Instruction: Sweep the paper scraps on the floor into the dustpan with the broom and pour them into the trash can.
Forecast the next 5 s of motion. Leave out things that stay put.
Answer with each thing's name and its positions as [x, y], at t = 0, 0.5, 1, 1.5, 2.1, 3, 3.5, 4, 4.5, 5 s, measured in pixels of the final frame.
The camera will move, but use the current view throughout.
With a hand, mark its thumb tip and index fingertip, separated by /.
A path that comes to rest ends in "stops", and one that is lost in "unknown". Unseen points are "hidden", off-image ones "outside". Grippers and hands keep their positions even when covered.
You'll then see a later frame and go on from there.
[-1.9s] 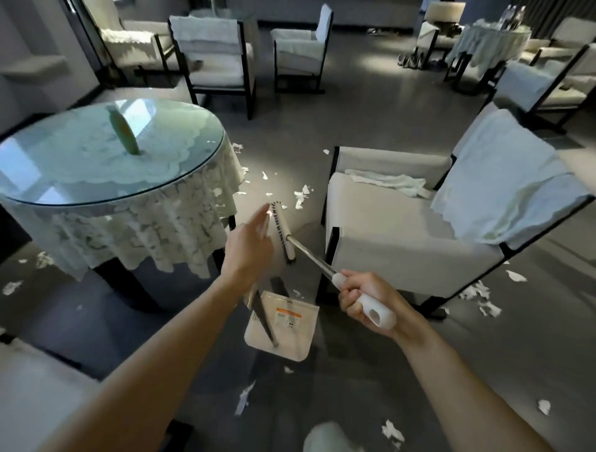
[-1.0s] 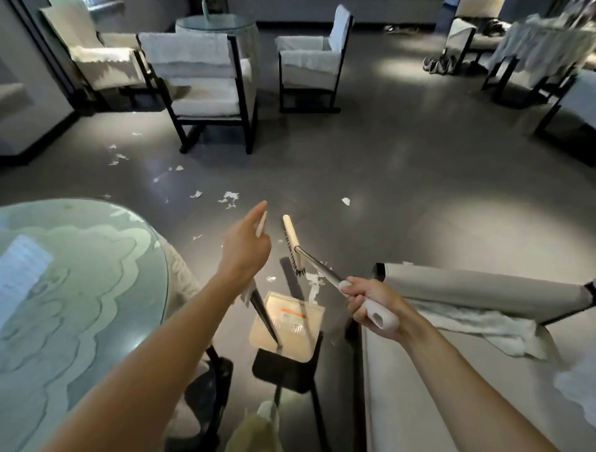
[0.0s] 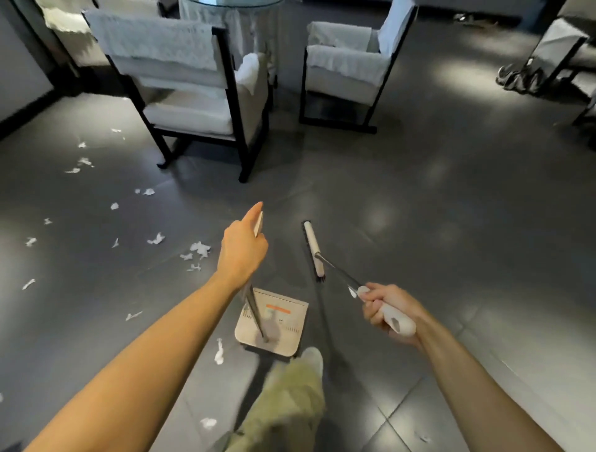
broom with white grip: [339, 271] [341, 185] [406, 200] [455, 227] [479, 232] outside outside outside outside outside
beige long-handled dustpan: [269, 320] [314, 228] [421, 243] [521, 274] [532, 266] outside outside outside outside outside
left hand: [253, 236]/[257, 200] [285, 183]/[277, 159] [388, 227]/[368, 208] [488, 270]/[467, 253] [507, 266]/[485, 252] outside outside outside outside outside
right hand: [360, 299]/[366, 286] [362, 194]/[358, 188] [434, 199]/[415, 196] [482, 223]/[458, 220] [511, 225]/[478, 227] outside/[585, 308] outside outside outside outside

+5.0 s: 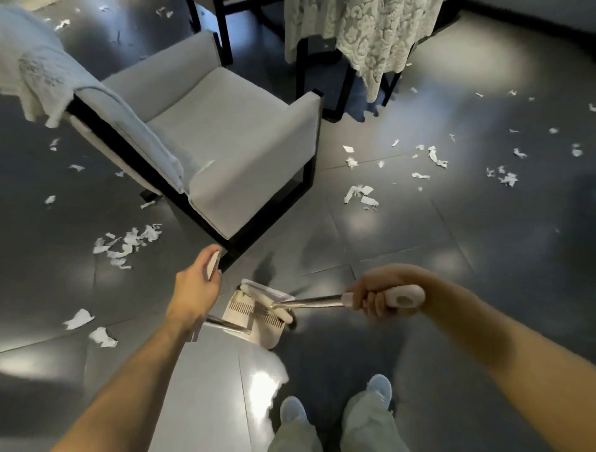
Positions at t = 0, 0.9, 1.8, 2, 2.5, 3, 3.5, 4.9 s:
broom with white grip: [312, 302] [460, 136] [422, 96] [426, 75] [427, 54] [427, 51] [471, 44] [427, 53]
beige long-handled dustpan: [255, 315] [385, 159] [383, 109] [383, 98] [395, 71] [398, 70] [414, 66] [367, 49]
left hand: [217, 269]/[223, 247] [357, 127]/[364, 112] [370, 82]/[372, 73] [371, 74]/[374, 64] [371, 44]/[371, 35] [378, 41]/[378, 34] [401, 42]/[403, 36] [355, 23]/[364, 17]
right hand: [358, 321]/[337, 303] [467, 154]/[466, 152] [448, 97]/[436, 108] [449, 80]/[440, 89] [441, 62]/[436, 63] [445, 51]/[446, 50] [492, 50]/[489, 50] [437, 62]/[431, 61]

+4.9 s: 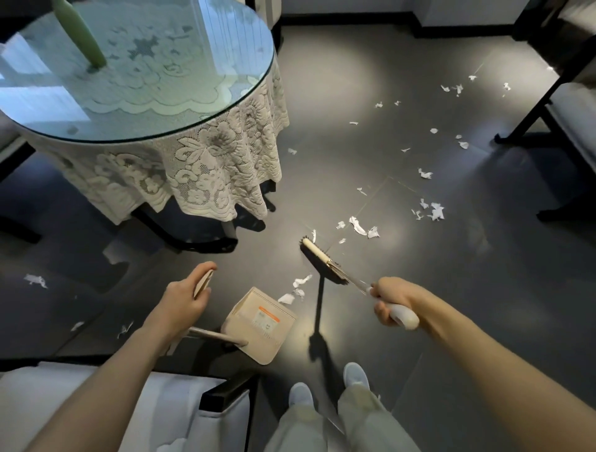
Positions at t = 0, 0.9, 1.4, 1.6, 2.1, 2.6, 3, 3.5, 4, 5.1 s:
broom with white grip: [352, 279] [407, 209] [410, 176] [377, 171] [371, 146] [467, 118] [509, 123] [472, 126] [459, 98] [332, 135]
beige long-handled dustpan: [257, 325] [304, 241] [326, 194] [325, 182] [323, 168] [384, 143] [423, 125] [440, 122] [415, 123] [303, 143]
long twisted white paper scrap: [361, 227] [361, 227] [361, 227] [356, 157] hidden hidden hidden hidden hidden hidden
left hand: [207, 288]/[215, 264] [266, 207]/[275, 186] [295, 161]/[304, 146] [297, 152]/[306, 139] [309, 139]/[319, 127] [361, 118]/[371, 109] [406, 106]/[415, 100] [434, 97]/[441, 91] [395, 102]/[404, 93] [282, 120]/[289, 108]
right hand: [378, 296]/[368, 297] [430, 231]/[432, 224] [425, 196]/[425, 186] [389, 195]/[389, 184] [399, 169]/[406, 152] [488, 138]/[492, 126] [518, 143]/[518, 135] [483, 144]/[486, 138] [481, 113]/[471, 106] [349, 150]/[347, 143]

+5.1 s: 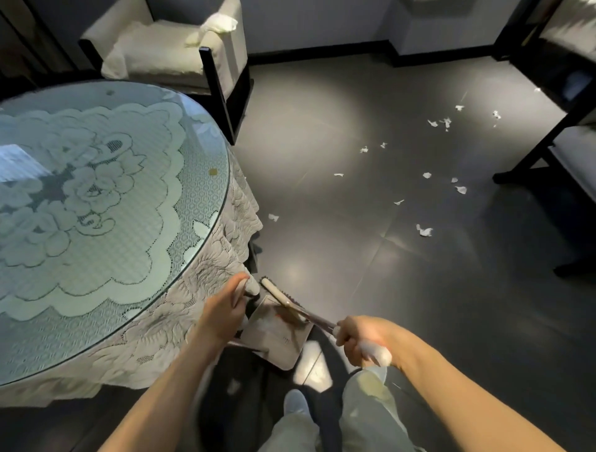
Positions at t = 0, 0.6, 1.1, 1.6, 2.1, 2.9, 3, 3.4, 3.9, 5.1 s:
broom with white grip: [317, 320] [428, 205] [511, 157] [465, 112] [483, 79] [544, 80] [532, 77] [517, 53] [550, 14] [531, 9]
beige long-handled dustpan: [276, 334] [350, 230] [417, 158] [417, 124] [434, 103] [483, 79] [485, 79] [486, 68] [498, 37] [497, 9]
curled white paper scrap: [424, 230] [424, 230] [424, 230] [458, 112] hidden hidden hidden hidden hidden hidden
small white paper scrap: [461, 189] [461, 189] [461, 189] [461, 189] [461, 189] [461, 189] [525, 72] hidden hidden hidden
left hand: [244, 298]/[251, 278] [320, 207]/[327, 190] [392, 133]/[397, 123] [401, 98]/[408, 91] [422, 82]/[429, 76] [472, 60]/[479, 54] [473, 57]/[479, 52] [474, 45]/[478, 40] [480, 19]/[481, 15] outside
right hand: [343, 346]/[338, 338] [461, 229]/[461, 215] [518, 172]/[526, 162] [469, 126]/[473, 117] [519, 79]/[509, 87] [550, 92]/[556, 82] [537, 91]/[542, 82] [536, 60]/[529, 60] [563, 24]/[568, 16] [537, 17]/[536, 14]

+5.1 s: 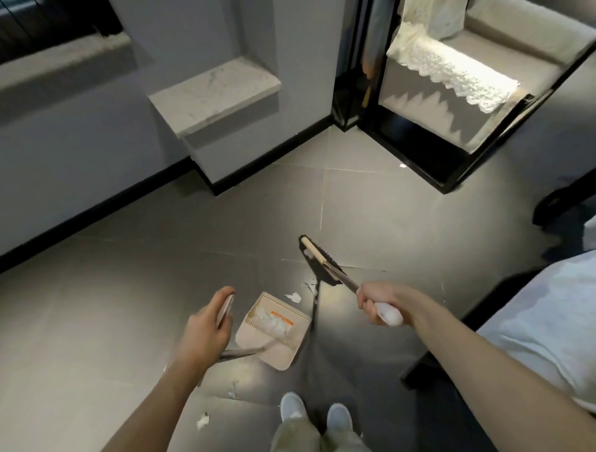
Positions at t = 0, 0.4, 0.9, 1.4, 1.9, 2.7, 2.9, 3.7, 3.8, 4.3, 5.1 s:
broom with white grip: [344, 279] [306, 330] [364, 249] [453, 150] [461, 113] [441, 141] [445, 125] [392, 178] [392, 192] [408, 201] [389, 284]
beige long-handled dustpan: [272, 331] [263, 336] [295, 282] [373, 186] [400, 154] [392, 162] [393, 159] [362, 170] [357, 175] [353, 204] [337, 273]
tiny white paper scrap: [402, 166] [402, 166] [402, 166] [402, 166] [402, 166] [386, 122] [381, 124] hidden hidden hidden hidden
left hand: [230, 311]/[234, 287] [230, 304]/[237, 284] [258, 258]/[263, 240] [341, 170]/[342, 156] [364, 152]/[370, 135] [370, 146]/[371, 135] [372, 144]/[370, 133] [336, 156]/[333, 143] [335, 154]/[334, 141] [338, 175]/[342, 161] [313, 224]/[313, 206]
right hand: [363, 308]/[359, 303] [349, 363]/[336, 359] [405, 287]/[388, 266] [479, 166]/[470, 163] [472, 124]/[470, 119] [486, 153]/[467, 150] [479, 140]/[462, 138] [420, 204]/[405, 193] [420, 214]/[404, 207] [432, 246]/[423, 243] [431, 336]/[419, 330]

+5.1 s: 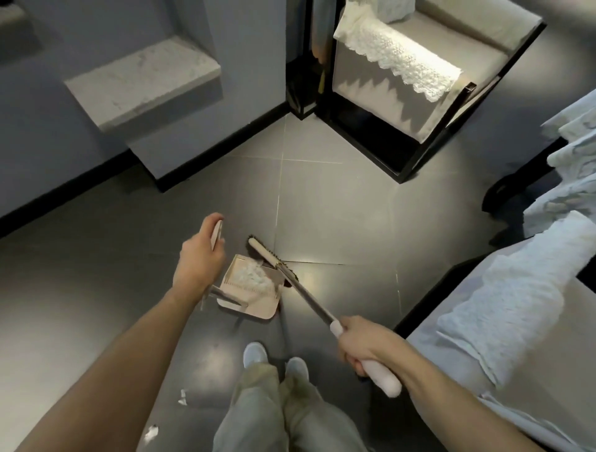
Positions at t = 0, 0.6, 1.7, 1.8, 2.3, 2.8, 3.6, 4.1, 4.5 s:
broom with white grip: [308, 296] [218, 362] outside outside outside outside outside hidden hidden
beige long-handled dustpan: [250, 288] outside outside outside outside outside hidden hidden hidden
left hand: [221, 236]/[222, 215] outside/[3, 450] unknown
right hand: [344, 353]/[337, 344] [255, 400]/[253, 410] outside outside outside outside outside unknown

